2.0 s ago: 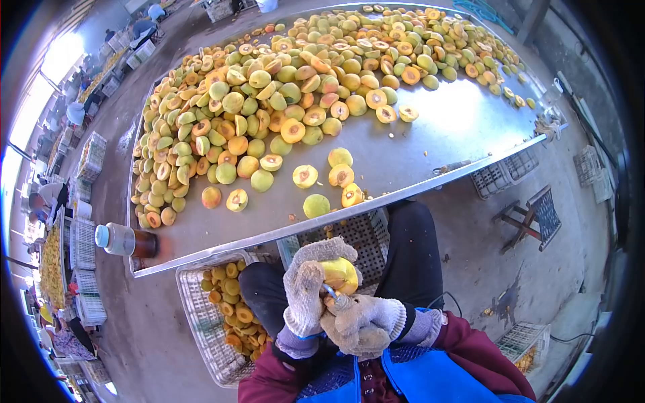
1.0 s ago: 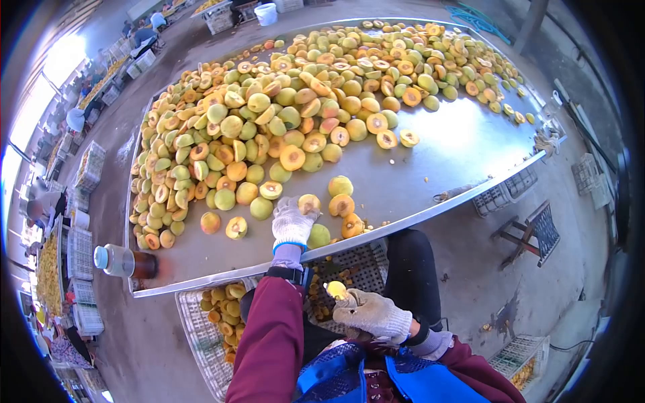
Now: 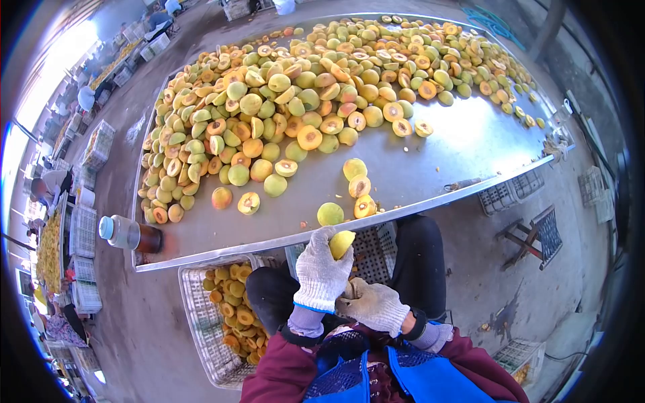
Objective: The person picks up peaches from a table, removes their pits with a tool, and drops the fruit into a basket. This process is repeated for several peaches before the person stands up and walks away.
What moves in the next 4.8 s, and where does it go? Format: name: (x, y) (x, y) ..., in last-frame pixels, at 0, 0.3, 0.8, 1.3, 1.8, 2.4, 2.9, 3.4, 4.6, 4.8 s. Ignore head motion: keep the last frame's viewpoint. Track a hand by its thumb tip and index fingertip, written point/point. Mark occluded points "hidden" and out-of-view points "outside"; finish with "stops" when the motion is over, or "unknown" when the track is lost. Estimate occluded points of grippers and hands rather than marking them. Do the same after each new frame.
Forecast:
metal pitting tool with wooden handle: (348, 289) (343, 290) (353, 279) (342, 286) (354, 303) (353, 320) (349, 284) (360, 255) (361, 278) (355, 277)
pale yellow peach half: (342, 244) (336, 254) (316, 260) (336, 279) (335, 280) (335, 281) hidden hidden hidden hidden
green peach half: (330, 215) (330, 215) (330, 215) (330, 215) (330, 215) (330, 215) (335, 210) (337, 228) (340, 263) (342, 268)
left hand: (347, 248)/(329, 232) (348, 258)/(331, 238) (330, 258)/(316, 239) (302, 270)/(327, 246) (346, 277)/(346, 255) (300, 255)/(328, 249) (340, 215)/(339, 205) (333, 212)/(343, 207) (329, 257)/(336, 240) (319, 261)/(337, 242)
right hand: (330, 317)/(346, 293) (330, 301)/(344, 290) (348, 294)/(357, 286) (333, 306)/(343, 290) (340, 318)/(342, 320) (359, 352)/(360, 353) (347, 303)/(349, 303) (355, 272)/(355, 263) (351, 293)/(358, 281) (346, 295)/(358, 285)

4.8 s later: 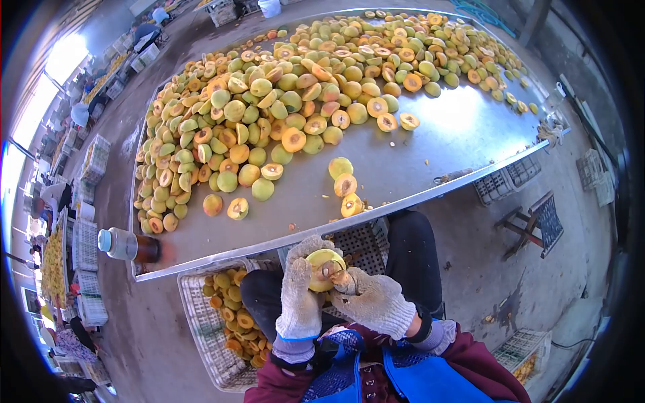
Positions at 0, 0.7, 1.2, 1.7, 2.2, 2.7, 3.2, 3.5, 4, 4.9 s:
metal pitting tool with wooden handle: (339, 277) (352, 298) (365, 297) (356, 294) (346, 299) (344, 301) (344, 305) (333, 301) (340, 266) (330, 274)
green peach half: (324, 269) (345, 273) (339, 276) (334, 278) (329, 279) (345, 278) (335, 283) (325, 273) hidden hidden
yellow-green peach half: (341, 168) (341, 168) (341, 168) (341, 168) (341, 168) (341, 168) (341, 168) (341, 168) (341, 168) (306, 240)
left hand: (296, 264)/(317, 244) (345, 277)/(340, 254) (365, 276)/(369, 247) (356, 266)/(357, 243) (354, 279)/(351, 254) (353, 277)/(350, 257) (350, 282)/(349, 261) (295, 250)/(328, 247) (268, 242)/(254, 223) (320, 241)/(308, 220)
right hand: (330, 296)/(343, 285) (341, 327)/(347, 331) (353, 321)/(352, 326) (348, 321)/(346, 324) (346, 325)/(345, 335) (346, 327)/(340, 332) (346, 326)/(342, 334) (335, 329)/(331, 332) (335, 286)/(338, 291) (326, 289)/(334, 277)

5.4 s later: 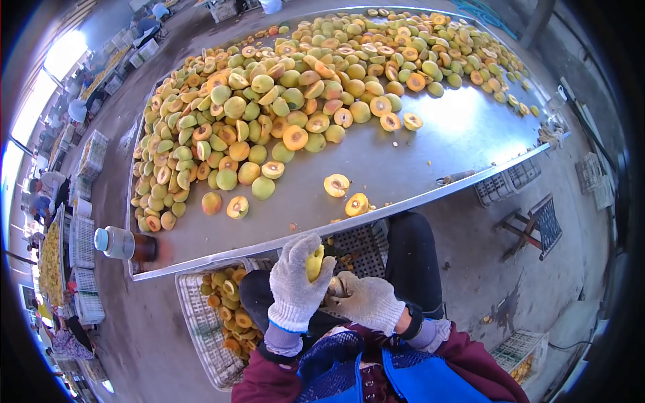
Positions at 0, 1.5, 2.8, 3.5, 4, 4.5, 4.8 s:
metal pitting tool with wooden handle: (338, 285) (338, 287) (325, 304) (329, 300) (332, 301) (347, 293) (341, 299)
yellow-green peach half: (314, 262) (289, 272) (312, 297) (310, 292) (315, 296) (332, 295) (323, 291)
left hand: (330, 261)/(313, 240) (292, 264)/(292, 251) (282, 282)/(310, 263) (282, 287)/(301, 257) (303, 307)/(301, 266) (326, 312)/(322, 256) (291, 280)/(325, 257)
right hand: (325, 303)/(341, 294) (337, 301)/(352, 293) (319, 324)/(330, 308) (321, 322)/(333, 303) (324, 320)/(331, 313) (337, 317)/(342, 317) (334, 317)/(342, 301)

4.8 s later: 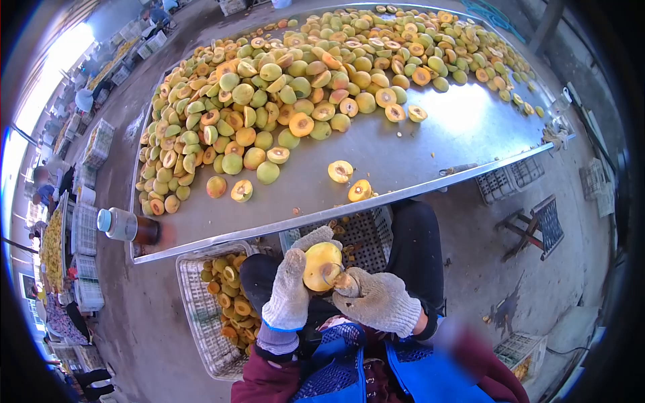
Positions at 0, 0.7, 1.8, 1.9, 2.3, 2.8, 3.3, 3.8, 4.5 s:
metal pitting tool with wooden handle: (341, 279) (336, 279) (327, 254) (326, 256) (325, 268) (334, 264) (333, 271) (337, 271) (343, 270)
yellow-green peach half: (322, 266) (319, 272) (303, 239) (307, 243) (313, 249) (321, 248) (326, 250) (332, 248) (338, 247)
left hand: (291, 252)/(326, 235) (307, 254)/(336, 241) (283, 235)/(294, 213) (286, 235)/(297, 214) (297, 251)/(304, 222) (302, 250)/(312, 219) (313, 274)/(310, 229) (364, 266)/(366, 233) (345, 245)/(351, 228)
right hand: (333, 297)/(342, 282) (330, 299)/(339, 285) (317, 273)/(328, 261) (317, 275)/(326, 263) (314, 290)/(320, 276) (319, 290)/(328, 286) (317, 294)/(322, 291) (347, 307)/(342, 313) (333, 302)/(339, 307)

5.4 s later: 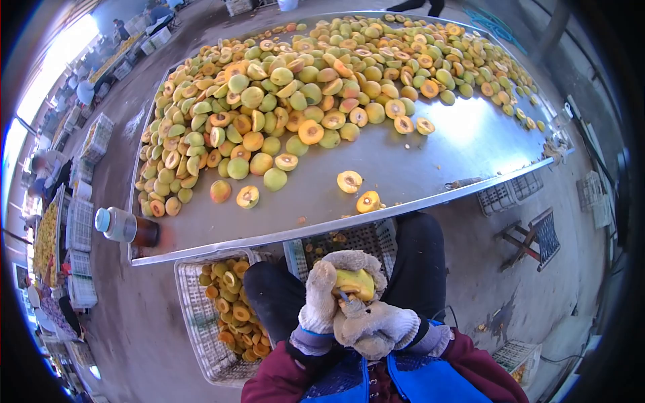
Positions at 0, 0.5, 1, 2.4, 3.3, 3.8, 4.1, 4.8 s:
metal pitting tool with wooden handle: (346, 299) (361, 292) (331, 302) (349, 272) (351, 255) (349, 262) (348, 267) (328, 296)
yellow-green peach half: (353, 284) (307, 279) (234, 313) hidden hidden hidden hidden hidden
left hand: (322, 271)/(362, 261) (274, 257)/(309, 252) (236, 309)/(237, 310) (263, 314)/(264, 308) (255, 315)/(255, 310) unknown
right hand: (345, 327)/(343, 335) (351, 328)/(350, 323) (328, 329)/(334, 327) (345, 291)/(351, 295) (350, 272)/(353, 276) unknown

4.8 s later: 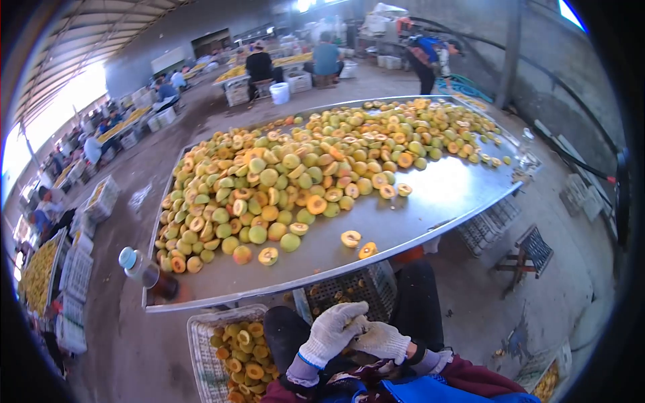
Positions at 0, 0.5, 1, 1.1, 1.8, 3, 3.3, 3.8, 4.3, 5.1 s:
metal pitting tool with wooden handle: (346, 318) (335, 336) (370, 320) (378, 312) (394, 283) (368, 290) (371, 295) (374, 300) (365, 302) (361, 299)
pale orange peach half: (351, 239) (351, 239) (351, 239) (351, 239) (318, 254) (327, 243) (327, 243) (327, 243) (327, 243) (352, 260)
orange peach half: (368, 250) (368, 250) (368, 250) (368, 250) (352, 254) (369, 265) (374, 267) (359, 271) (344, 274) hidden
left hand: (362, 323)/(363, 305) (335, 324)/(335, 313) (354, 291)/(354, 282) (352, 287)/(352, 279) (355, 259)/(350, 246) (347, 258)/(363, 254) (362, 253)/(368, 260) (374, 266)/(376, 271) (318, 255)/(344, 268) (346, 269)/(343, 253)
right hand: (348, 353)/(346, 343) (326, 348)/(330, 346) (364, 330)/(364, 331) (373, 322)/(370, 322) (390, 292)/(387, 288) (360, 303)/(367, 296) (364, 309)/(363, 315) (372, 321)/(375, 326) (387, 321)/(382, 328) (356, 307)/(363, 307)

